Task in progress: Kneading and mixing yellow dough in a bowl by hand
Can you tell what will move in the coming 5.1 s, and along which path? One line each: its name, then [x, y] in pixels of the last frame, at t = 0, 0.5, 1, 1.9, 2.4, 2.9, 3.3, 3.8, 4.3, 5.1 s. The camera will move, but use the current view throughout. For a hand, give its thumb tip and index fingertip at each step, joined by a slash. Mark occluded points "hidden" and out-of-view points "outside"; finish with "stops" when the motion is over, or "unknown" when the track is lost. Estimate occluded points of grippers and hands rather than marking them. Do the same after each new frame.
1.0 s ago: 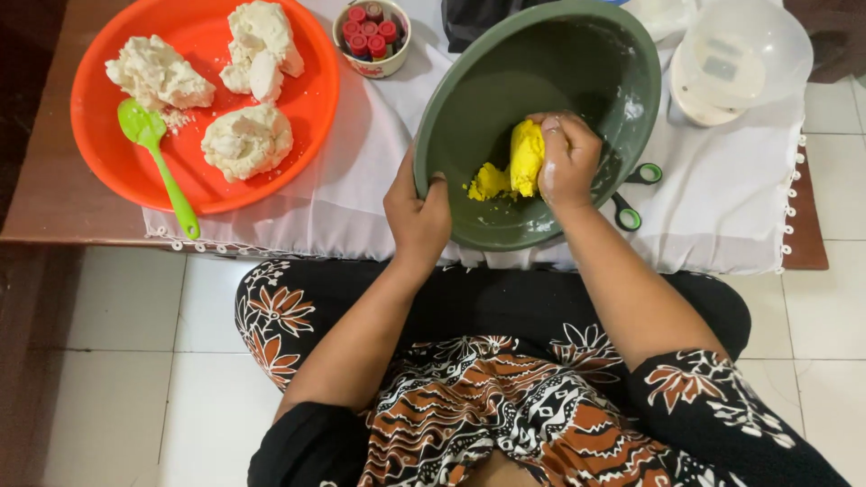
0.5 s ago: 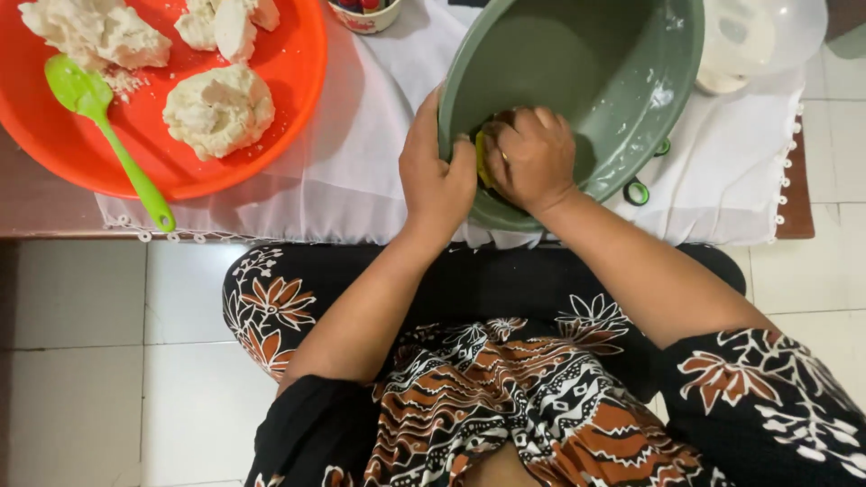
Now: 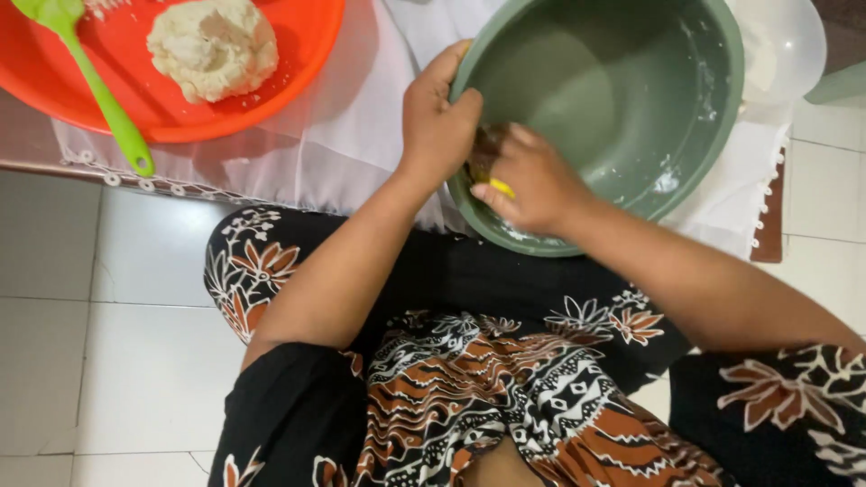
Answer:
green plastic bowl: [595, 115] [582, 91] [584, 94] [569, 98] [571, 100] [569, 109] [587, 118] [625, 122] [626, 115] [618, 107]
yellow dough lump: [498, 179] [505, 157] [490, 155] [497, 128] [501, 114] [532, 134] [558, 151] [587, 150] [564, 156] [561, 155]
left hand: [466, 103]/[485, 46] [464, 71]/[478, 21] [469, 44]/[473, 18] [471, 104]/[470, 42] [467, 91]/[468, 43] [456, 95]/[468, 44] [474, 112]/[473, 29] [493, 142]/[516, 82] [489, 141]/[488, 95] [489, 132]/[497, 71]
right hand: [478, 193]/[497, 185] [495, 132]/[497, 140] [474, 153]/[469, 140] [483, 162]/[488, 149] [498, 40]/[509, 49] [471, 160]/[475, 149] [594, 114]/[574, 105] [631, 122]/[613, 113] [594, 123]/[579, 121] [557, 122]/[582, 117]

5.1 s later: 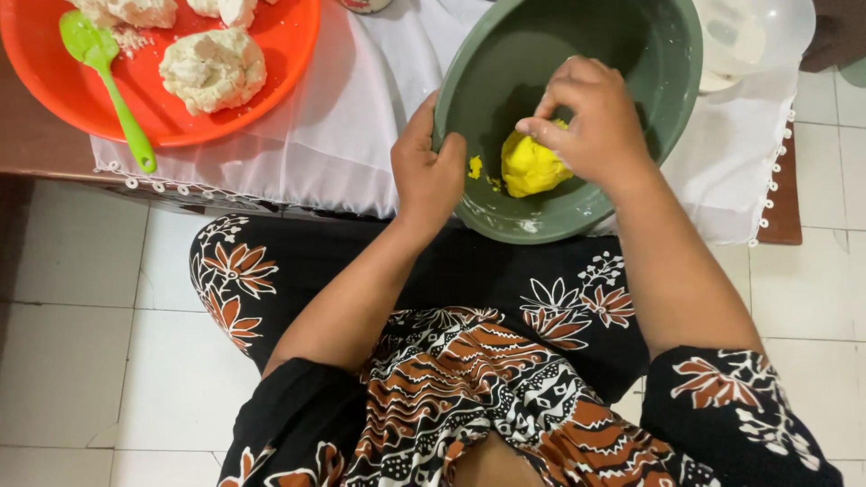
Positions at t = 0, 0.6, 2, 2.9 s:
green plastic bowl: [568, 108] [556, 106] [540, 96] [546, 104]
yellow dough lump: [533, 161] [505, 151] [474, 142] [503, 118]
left hand: [450, 145]/[448, 89] [446, 130]/[445, 78] [438, 103]/[444, 53] [440, 130]/[432, 77]
right hand: [525, 131]/[547, 123] [496, 133]/[511, 110] [459, 144]/[467, 120] [497, 96]/[508, 85]

